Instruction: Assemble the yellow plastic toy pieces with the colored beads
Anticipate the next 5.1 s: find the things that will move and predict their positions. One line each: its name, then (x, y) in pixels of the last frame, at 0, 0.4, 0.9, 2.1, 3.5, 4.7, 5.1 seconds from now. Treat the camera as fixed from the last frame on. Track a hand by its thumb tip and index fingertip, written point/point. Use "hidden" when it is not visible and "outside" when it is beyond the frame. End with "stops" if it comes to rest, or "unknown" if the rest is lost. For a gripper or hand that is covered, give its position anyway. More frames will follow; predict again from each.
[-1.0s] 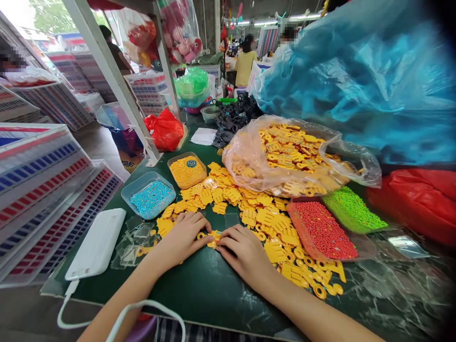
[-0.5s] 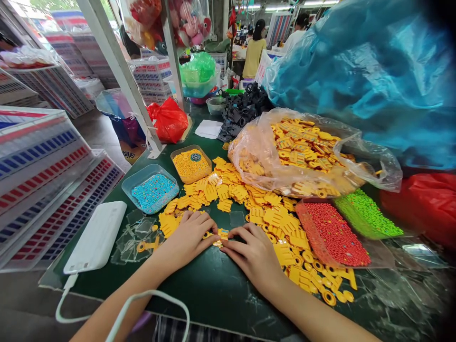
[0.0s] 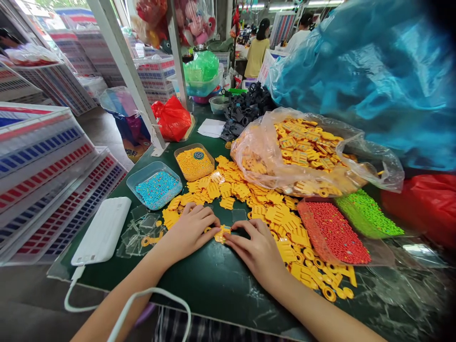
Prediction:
small clear plastic cover: hidden hidden hidden hidden (223, 222) (223, 232) (223, 232)
left hand: (221, 229)/(216, 229) (224, 236)/(221, 235) (223, 236)/(227, 239) (209, 244)/(216, 259) (218, 220)/(220, 220) (222, 242)/(224, 222) (219, 239)/(224, 218)
right hand: (227, 240)/(223, 237) (234, 237)/(233, 240) (271, 225)/(267, 225) (411, 284)/(407, 272) (228, 228)/(227, 228) (229, 241)/(232, 229) (229, 241)/(228, 227)

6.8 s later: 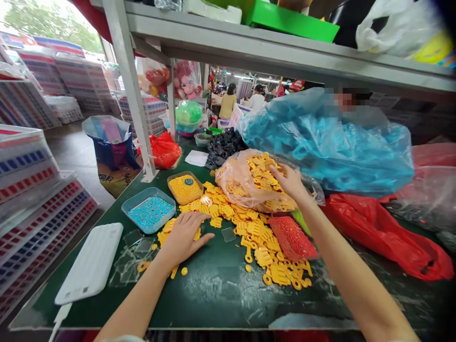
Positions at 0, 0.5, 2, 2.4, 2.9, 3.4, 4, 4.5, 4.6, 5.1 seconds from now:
left hand: (212, 238)/(211, 220) (198, 225)/(201, 221) (212, 241)/(216, 240) (209, 256)/(217, 257) (216, 263)/(217, 253) (218, 262)/(216, 254) (221, 259)/(219, 246) (171, 211)/(168, 211) (174, 215)/(172, 213) (173, 203)/(168, 206)
right hand: (273, 165)/(275, 173) (238, 233)/(240, 226) (225, 263)/(218, 249) (223, 257)/(228, 251) (221, 261)/(226, 259) (218, 264)/(220, 249) (222, 259)/(222, 249) (219, 260)/(224, 249) (219, 260)/(224, 249) (220, 261)/(223, 241)

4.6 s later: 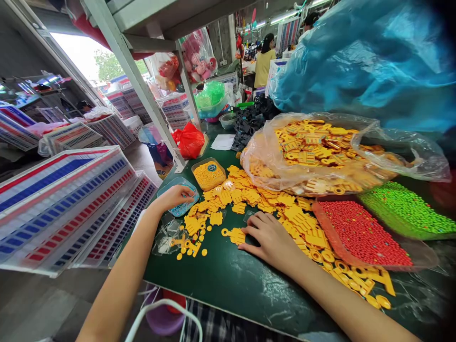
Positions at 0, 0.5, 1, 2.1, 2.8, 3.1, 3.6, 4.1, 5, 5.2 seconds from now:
left hand: (196, 200)/(196, 198) (193, 189)/(191, 192) (245, 230)/(243, 230) (243, 224)/(247, 229) (178, 187)/(183, 188) (190, 179)/(189, 179) (206, 184)/(200, 183) (207, 179)/(203, 181) (213, 175)/(210, 177) (230, 199)/(229, 201)

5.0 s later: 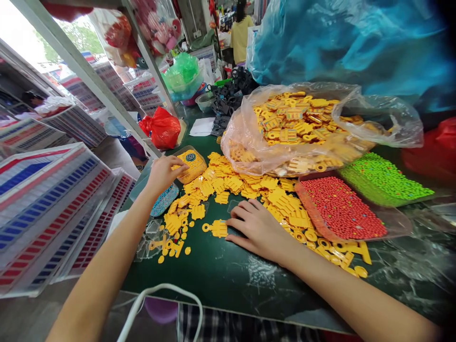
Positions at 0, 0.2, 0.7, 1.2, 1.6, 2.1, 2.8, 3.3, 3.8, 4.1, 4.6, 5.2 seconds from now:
left hand: (189, 166)/(187, 169) (207, 193)/(207, 195) (224, 228)/(223, 228) (223, 227)/(225, 227) (220, 219)/(221, 218) (223, 226)/(222, 224) (217, 219)/(219, 216) (214, 216)/(215, 214) (215, 217)/(215, 215) (216, 217)/(216, 215) (214, 218)/(214, 214) (204, 204)/(206, 204)
right hand: (226, 237)/(228, 228) (227, 237)/(228, 231) (226, 236)/(227, 230) (226, 236)/(229, 231) (233, 220)/(230, 211) (233, 217)/(234, 219) (228, 222)/(230, 222) (241, 227)/(241, 229) (255, 238)/(257, 243) (255, 238)/(260, 242) (225, 225)/(230, 226) (220, 226)/(225, 227)

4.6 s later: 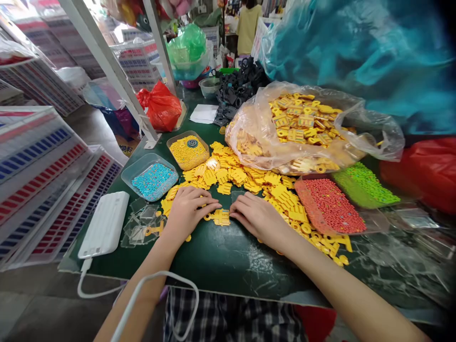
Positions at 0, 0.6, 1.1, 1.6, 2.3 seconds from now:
left hand: (220, 206)/(218, 203) (213, 192)/(211, 192) (196, 148)/(192, 150) (220, 212)/(217, 214) (226, 215)/(222, 218)
right hand: (230, 214)/(234, 216) (224, 215)/(227, 216) (227, 213)/(231, 212) (225, 227)/(233, 214) (225, 227)/(233, 214)

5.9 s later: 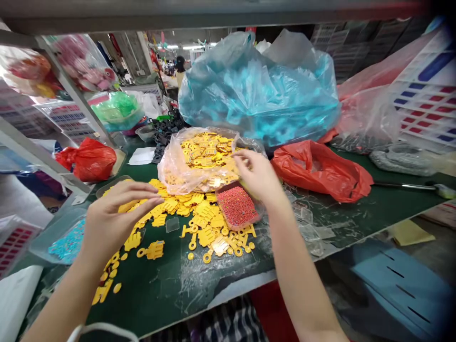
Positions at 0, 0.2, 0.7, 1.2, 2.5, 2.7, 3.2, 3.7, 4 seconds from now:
left hand: (160, 199)/(160, 201) (143, 225)/(145, 226) (144, 243)/(148, 245) (159, 255)/(163, 254) (155, 251)/(155, 253) (154, 254)/(156, 255) (158, 255)/(158, 256) (152, 247)/(151, 250) (151, 247)/(151, 251)
right hand: (235, 158)/(230, 158) (261, 174)/(258, 175) unknown

